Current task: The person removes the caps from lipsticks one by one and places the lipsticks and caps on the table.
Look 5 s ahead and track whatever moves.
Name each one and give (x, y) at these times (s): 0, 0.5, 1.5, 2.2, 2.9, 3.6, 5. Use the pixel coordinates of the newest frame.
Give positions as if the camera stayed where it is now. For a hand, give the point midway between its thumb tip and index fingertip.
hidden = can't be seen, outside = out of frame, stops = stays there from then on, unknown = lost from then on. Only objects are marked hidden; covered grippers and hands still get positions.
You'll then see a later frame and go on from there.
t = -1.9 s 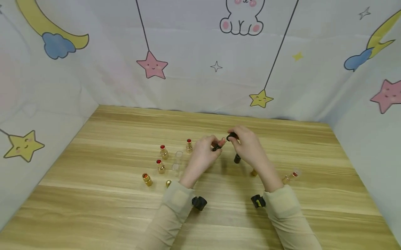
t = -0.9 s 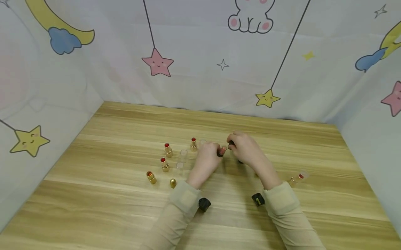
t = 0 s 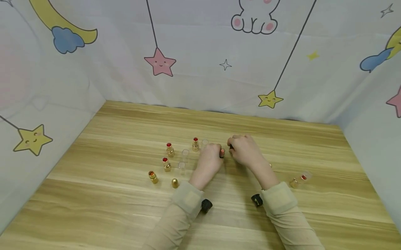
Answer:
left hand: (216, 157) (216, 157) (217, 157) (221, 151) (233, 150) (238, 156) (241, 158)
right hand: (226, 148) (225, 150) (224, 148) (234, 146) (240, 149) stops

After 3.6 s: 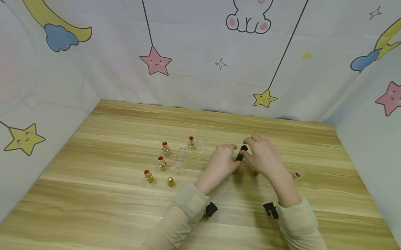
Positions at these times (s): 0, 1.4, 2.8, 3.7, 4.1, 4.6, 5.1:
tall black lipstick cap: (243, 150) (244, 148) (257, 152) (259, 154) (260, 153) (265, 153) (269, 151)
left hand: (234, 154) (236, 156) (243, 158) stops
right hand: (238, 147) (237, 148) (251, 150) (254, 151) (256, 151) (260, 150) (265, 148)

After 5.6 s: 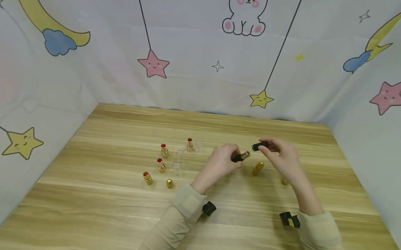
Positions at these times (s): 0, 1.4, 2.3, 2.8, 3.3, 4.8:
black lipstick with gold inner tube: (241, 157) (236, 160) (234, 160) (235, 160) (234, 161) hidden
tall black lipstick cap: (260, 146) (242, 150) (240, 154) (240, 154) (239, 155) hidden
left hand: (237, 160) (231, 164) (229, 164) (230, 164) (227, 164) (251, 160)
right hand: (255, 143) (235, 150) (233, 153) (234, 154) (233, 155) (249, 160)

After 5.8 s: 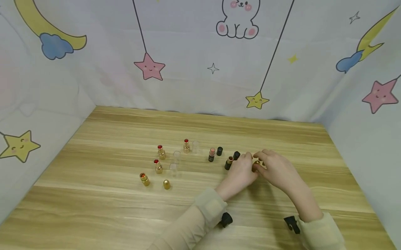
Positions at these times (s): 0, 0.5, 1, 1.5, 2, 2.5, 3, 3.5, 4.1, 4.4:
gold bullet-shaped lipstick cap: (257, 164) (258, 162) (259, 164) (260, 164) (263, 167) (263, 166) (263, 165) (262, 164) (263, 162) (264, 161)
right hand: (249, 161) (249, 162) (249, 164) (249, 165) (254, 166) (257, 164) (257, 163) (256, 162) (257, 159) (259, 158)

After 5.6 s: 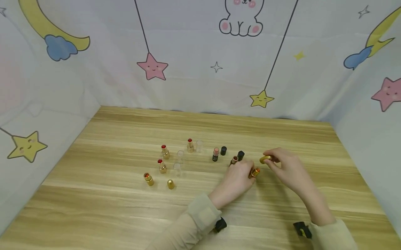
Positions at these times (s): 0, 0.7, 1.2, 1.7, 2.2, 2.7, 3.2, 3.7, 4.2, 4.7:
gold bullet-shaped lipstick cap: (266, 159) (262, 160) (260, 161) (257, 161) stops
left hand: (249, 175) (251, 176) (249, 174) (248, 174) (247, 174) (247, 174) (252, 171) (258, 169) (265, 168) (284, 170)
right hand: (259, 157) (254, 159) (252, 160) (250, 161) (250, 161) (250, 161) (253, 160) (261, 161) (272, 164) (281, 167)

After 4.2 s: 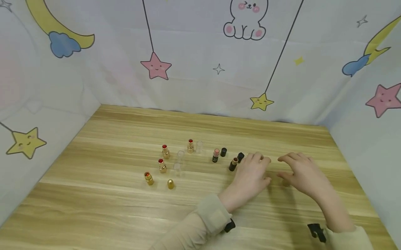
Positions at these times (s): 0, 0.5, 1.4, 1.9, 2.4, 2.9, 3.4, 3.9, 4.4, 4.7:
rose-gold lipstick with clear cap: (296, 174) (296, 174) (293, 177) (292, 177) (293, 178) (299, 180) (297, 185) stops
left hand: (265, 170) (284, 172) (286, 181) (284, 183) (284, 184) (293, 184) (292, 188) (288, 192) stops
right hand: (272, 166) (281, 169) (285, 173) (285, 174) (286, 175) (296, 176) (297, 177) (294, 179) stops

